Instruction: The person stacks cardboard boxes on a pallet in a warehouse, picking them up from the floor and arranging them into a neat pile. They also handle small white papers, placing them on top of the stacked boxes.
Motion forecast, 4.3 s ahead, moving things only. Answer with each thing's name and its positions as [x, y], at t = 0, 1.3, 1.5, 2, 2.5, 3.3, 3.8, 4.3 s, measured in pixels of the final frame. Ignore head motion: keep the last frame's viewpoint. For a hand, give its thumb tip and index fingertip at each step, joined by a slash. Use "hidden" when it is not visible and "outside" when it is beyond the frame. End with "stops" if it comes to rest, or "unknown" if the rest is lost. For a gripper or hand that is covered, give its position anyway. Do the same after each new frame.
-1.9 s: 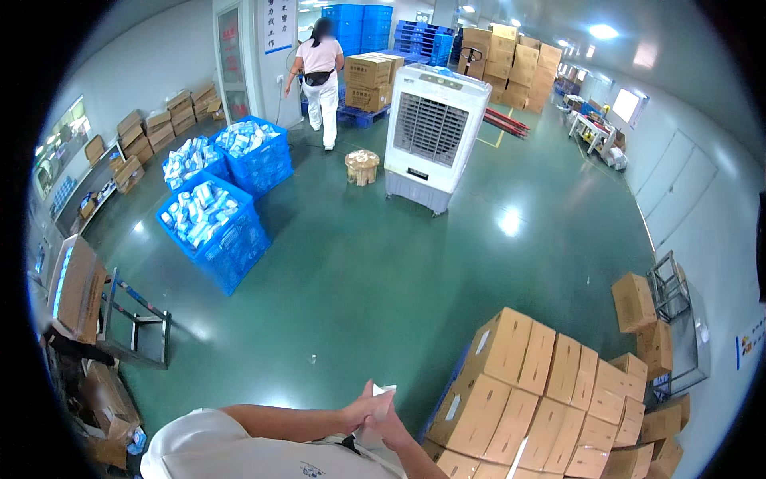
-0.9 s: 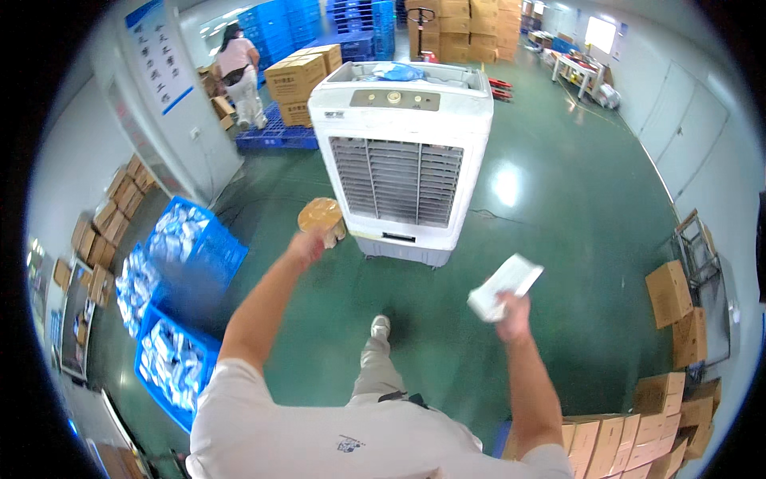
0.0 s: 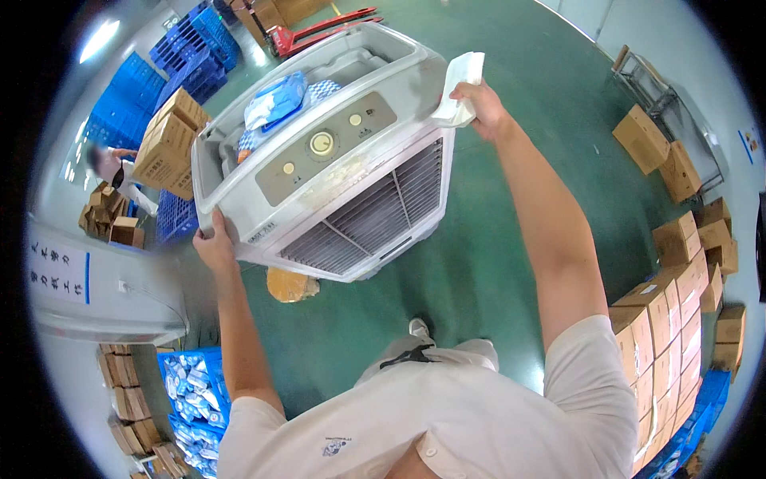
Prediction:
stack of white papers: [460, 89] [590, 310] [607, 319] [671, 251] [703, 248] [700, 270] [708, 258] [719, 272]
white air cooler: [335, 168] [341, 221] stops
left hand: [218, 210]/[205, 227] [565, 313]/[557, 310] [590, 310]/[578, 308] [678, 255]/[669, 259] [707, 249]/[698, 253] [681, 173]/[676, 169] [722, 207]/[720, 206] [732, 235]/[730, 234]
right hand: [452, 94]/[456, 75] [589, 320]/[582, 310] [608, 323]/[605, 309] [669, 255]/[673, 250] [706, 244]/[702, 251] [703, 265]/[699, 285] [711, 252]/[706, 270] [721, 266]/[717, 281]

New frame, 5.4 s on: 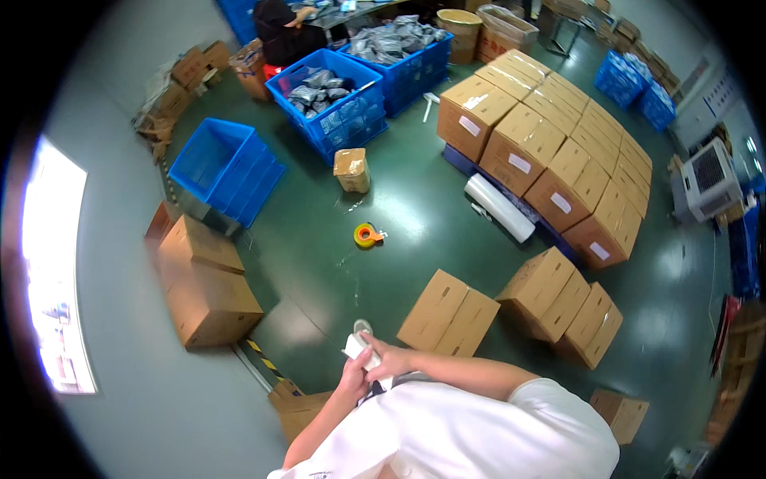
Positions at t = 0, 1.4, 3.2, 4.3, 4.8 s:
stack of white papers: [364, 354] [483, 198] [513, 118] stops
left hand: [367, 349]/[369, 340] [424, 170]/[422, 180] [555, 190]/[552, 193] [581, 225]/[577, 236] [579, 231]/[568, 239]
right hand: [369, 378]/[363, 331] [477, 179]/[501, 184] [565, 199]/[566, 201] [588, 207]/[594, 210] [601, 243]/[589, 233]

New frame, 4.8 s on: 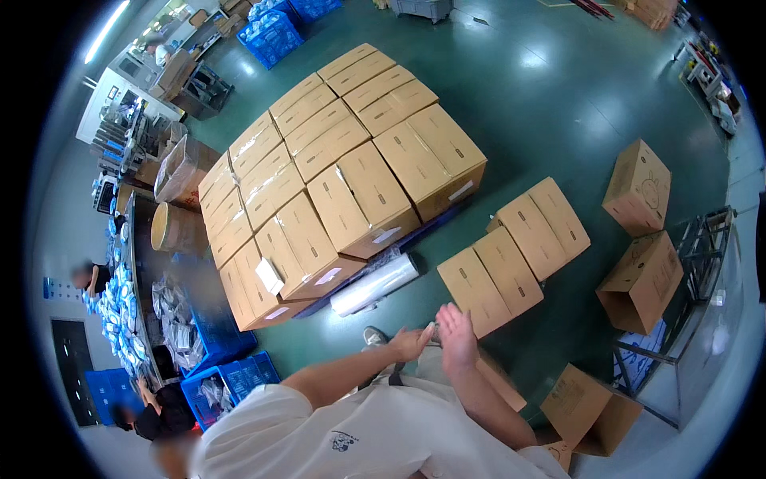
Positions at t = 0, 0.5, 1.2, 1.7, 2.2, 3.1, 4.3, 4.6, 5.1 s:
taped cardboard box: [491, 281] [491, 281] [488, 285] [475, 296] [480, 287] [480, 311] [450, 171] [435, 137] [433, 164]
left hand: [436, 330]/[439, 324] [419, 317]/[412, 318] [478, 243]/[474, 249] [455, 239]/[448, 246] [446, 234]/[443, 243] [464, 254]/[452, 260] [412, 97]/[413, 113] [371, 78]/[375, 96] [370, 177]/[376, 189]
right hand: [465, 311]/[443, 305] [492, 357]/[497, 361] [530, 319]/[518, 313] [524, 315]/[514, 311] [530, 320]/[524, 323] [535, 348]/[525, 347] [522, 181]/[511, 193] [493, 130]/[486, 140] [476, 90]/[473, 100]

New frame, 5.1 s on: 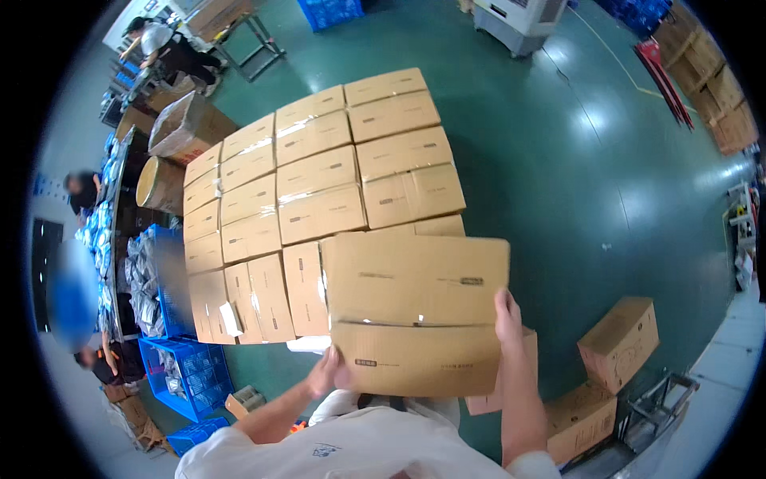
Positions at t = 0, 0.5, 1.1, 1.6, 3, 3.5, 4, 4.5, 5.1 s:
taped cardboard box: [415, 315] [417, 306] [455, 295] [473, 281] [487, 280] [430, 286] [423, 292] stops
taped cardboard box: [493, 389] [493, 389] [493, 389] [493, 389] [493, 389] [493, 389] [493, 389] [503, 366] [499, 387]
left hand: [334, 348]/[341, 340] [314, 304]/[329, 299] [314, 248]/[319, 257] [317, 236]/[323, 242] [318, 210]/[320, 218] [305, 278]/[320, 279] [378, 402]/[372, 396] [495, 347]/[482, 335] [498, 346]/[486, 340]
right hand: [500, 290]/[493, 284] [501, 319]/[487, 324] [469, 325]/[457, 321] [474, 319]/[463, 314] [478, 308]/[468, 305] [488, 385]/[482, 385] [466, 423]/[464, 425] [513, 403]/[499, 409] [512, 432]/[504, 428]

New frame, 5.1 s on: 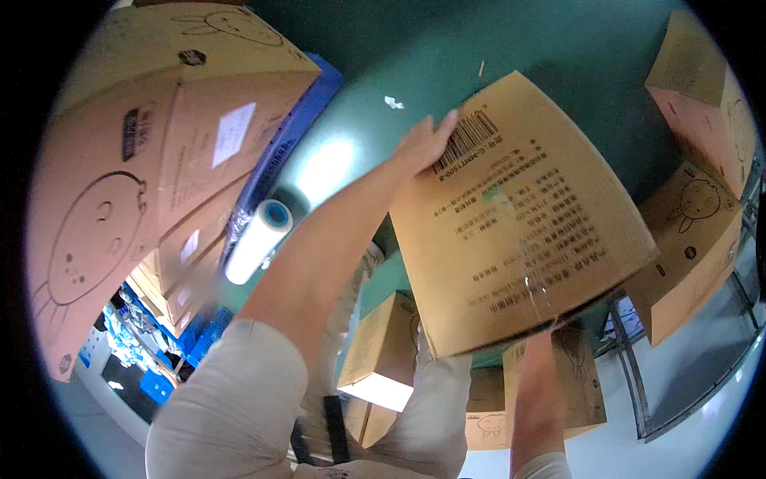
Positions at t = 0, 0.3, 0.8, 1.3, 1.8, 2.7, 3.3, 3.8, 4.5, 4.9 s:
taped cardboard box: [515, 216] [526, 235] [373, 345] [232, 378] [138, 357] [85, 282] [81, 297] [102, 287] [99, 278] [93, 279]
left hand: [455, 117]/[434, 118] [469, 131]/[453, 148] [231, 330]/[254, 323] [176, 358]/[198, 349] [125, 334]/[139, 319] [89, 328]/[95, 312] [94, 326]/[97, 308] [47, 248]/[56, 238] unknown
right hand: [577, 307]/[561, 293] [578, 312]/[561, 293] [547, 347]/[523, 323] [252, 451]/[273, 410] [84, 381]/[96, 369] [102, 356]/[101, 340] [98, 348]/[105, 324] [173, 289]/[189, 289] [169, 302]/[152, 288] [156, 301]/[139, 293]

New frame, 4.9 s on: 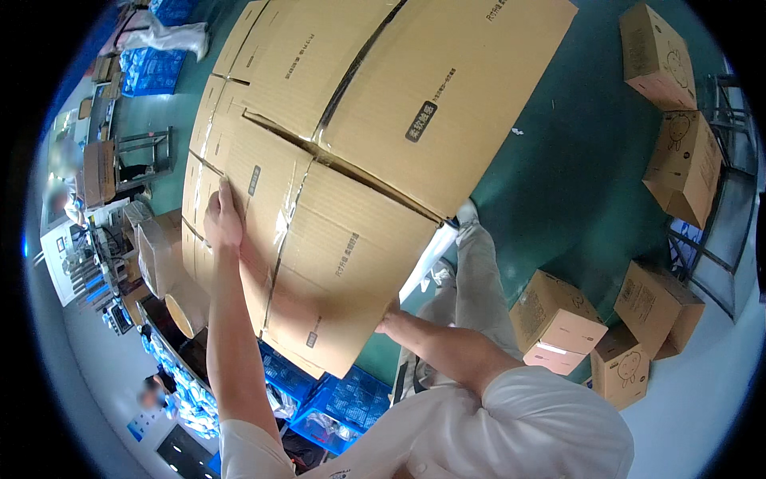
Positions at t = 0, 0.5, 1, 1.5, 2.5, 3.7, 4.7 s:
stack of white papers: [317, 339] [317, 339] [317, 339] [317, 339] [304, 329] [254, 317] hidden
left hand: [220, 181]/[228, 192] [267, 297]/[236, 282] [353, 332]/[333, 324] [432, 351]/[405, 341] [321, 311]/[326, 312] [235, 292]/[203, 280] [519, 289]/[511, 289]
right hand: [391, 275]/[355, 279] [406, 265]/[398, 275] [486, 332]/[485, 334] [538, 364]/[537, 366] [472, 387]/[474, 385] [483, 398]/[484, 397] [595, 326]/[601, 334]

